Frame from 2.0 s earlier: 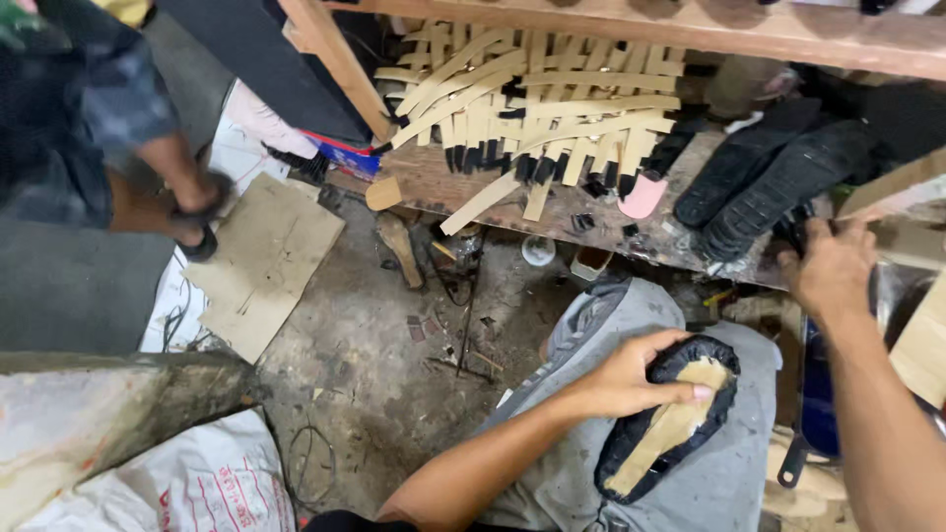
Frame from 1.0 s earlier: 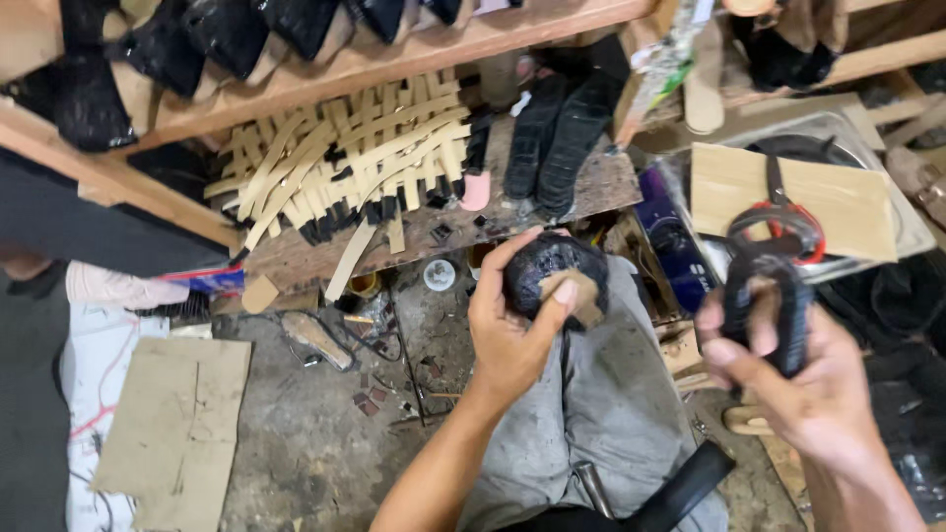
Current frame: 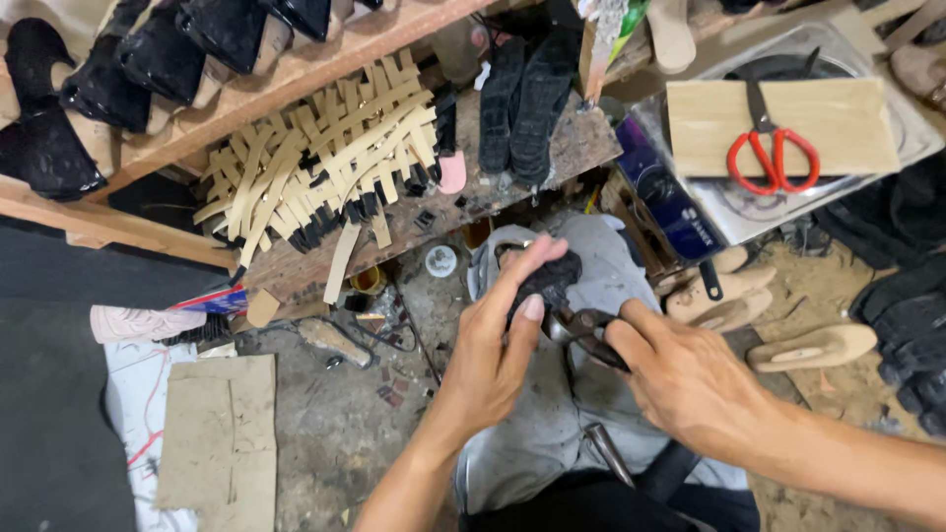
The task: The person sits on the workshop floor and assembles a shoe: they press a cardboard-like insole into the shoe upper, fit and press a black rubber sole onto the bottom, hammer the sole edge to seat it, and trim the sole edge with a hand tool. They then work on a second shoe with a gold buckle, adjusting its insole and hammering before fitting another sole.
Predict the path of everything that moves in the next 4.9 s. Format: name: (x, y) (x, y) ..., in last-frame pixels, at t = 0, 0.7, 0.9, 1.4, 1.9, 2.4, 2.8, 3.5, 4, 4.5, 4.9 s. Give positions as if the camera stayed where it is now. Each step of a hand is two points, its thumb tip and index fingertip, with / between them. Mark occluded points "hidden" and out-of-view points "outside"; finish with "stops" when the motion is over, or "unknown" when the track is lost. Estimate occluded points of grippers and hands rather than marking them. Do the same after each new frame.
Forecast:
black shoe with tan insole and gold buckle: (544, 281) (544, 285) (542, 288) (545, 289) (539, 291) (535, 292) (520, 284) (571, 337) (578, 336) (576, 345) (571, 356)
black-handled lasting pliers: (591, 334) (575, 341) (579, 342) (571, 347) (573, 350) (570, 360) (540, 390) (603, 461) stops
metal hammer with black handle: (647, 480) (647, 480) (647, 480) (647, 480) (647, 480) (647, 480) (647, 480) (738, 507) (794, 378) (713, 326) (642, 299)
left hand: (533, 300)/(539, 236) (526, 311)/(516, 228) (525, 313)/(510, 228) (521, 322)/(519, 236) (514, 321)/(509, 239) (505, 324)/(505, 254) (500, 303)/(506, 267) (566, 261)/(571, 265) (534, 227)/(600, 266) (533, 233)/(593, 267) (530, 239)/(579, 264)
right hand: (640, 379)/(618, 338) (607, 376)/(599, 342) (587, 381)/(593, 359) (603, 384)/(595, 351) (581, 385)/(569, 353) (565, 387)/(565, 392) (558, 428)/(562, 408) (786, 489)/(760, 466) (720, 403)/(714, 387) (625, 335)/(627, 323) (618, 333)/(640, 316)

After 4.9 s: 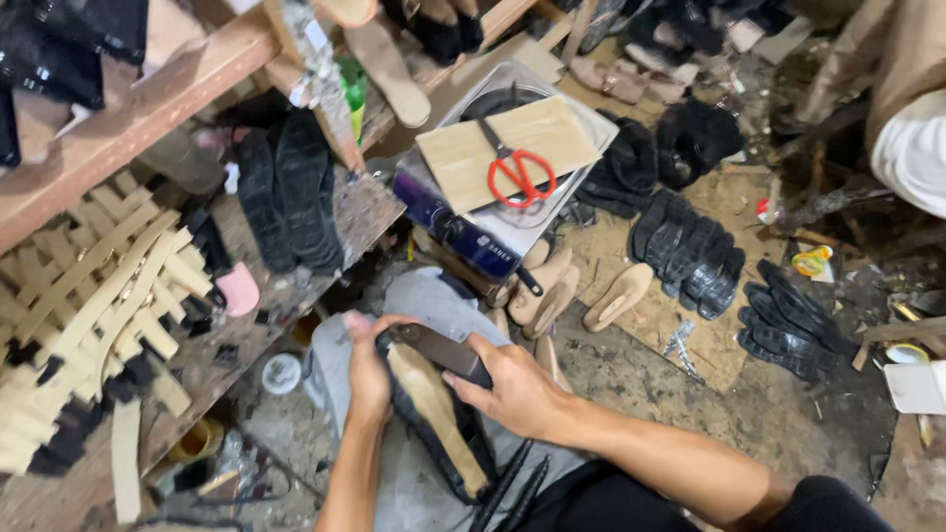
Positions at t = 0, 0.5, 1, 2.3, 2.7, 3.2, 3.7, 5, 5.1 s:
black shoe with tan insole and gold buckle: (435, 414) (437, 423) (412, 376) (426, 378) (436, 380) (434, 396) (433, 402) stops
metal hammer with black handle: (451, 356) (495, 381) (538, 357) (441, 304) (422, 318) (417, 337) (545, 481) (549, 411) (549, 411)
black rubber sole: (262, 199) (262, 199) (262, 199) (262, 199) (262, 199) (262, 199) (262, 199) (251, 214) (232, 214)
left hand: (344, 321)/(405, 322) (373, 336)/(419, 337) (356, 277)/(404, 286) (329, 304)/(406, 292) (339, 307)/(399, 287) (335, 310)/(398, 288) (397, 354)/(377, 327) (237, 229)/(228, 194) (206, 251)/(195, 205)
right hand: (455, 385)/(467, 358) (487, 403)/(488, 381) (520, 385)/(524, 366) (451, 336)/(467, 323) (426, 347)/(425, 318) (436, 355)/(432, 330) (560, 430)/(557, 409) (460, 363)/(449, 369) (458, 362)/(449, 368)

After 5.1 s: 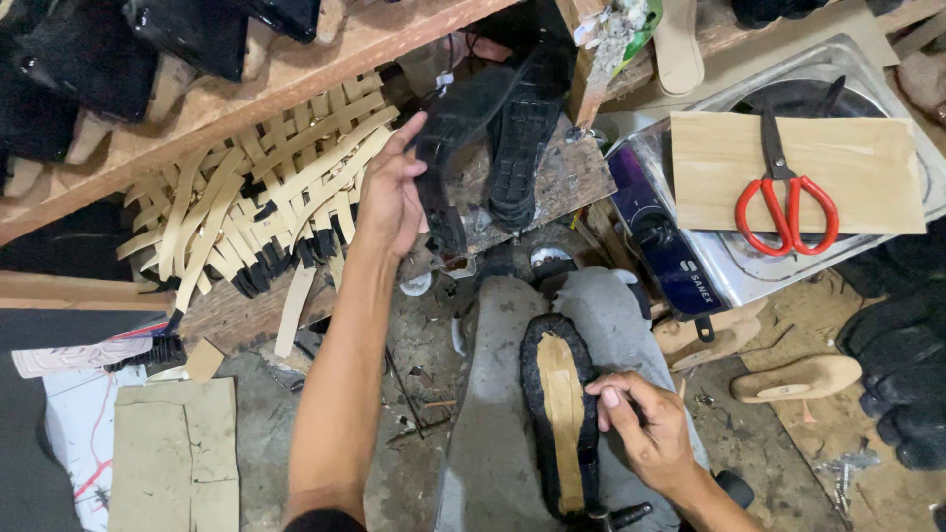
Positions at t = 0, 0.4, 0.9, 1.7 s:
black rubber sole: (455, 140) (459, 205) (514, 218) (692, 362)
left hand: (420, 169)/(426, 117) (433, 199)/(490, 187) (490, 221)/(481, 169) (585, 388)/(592, 332)
right hand: (608, 393)/(593, 390) (602, 384)/(588, 384) (601, 381)/(588, 381) (649, 405)/(684, 317)

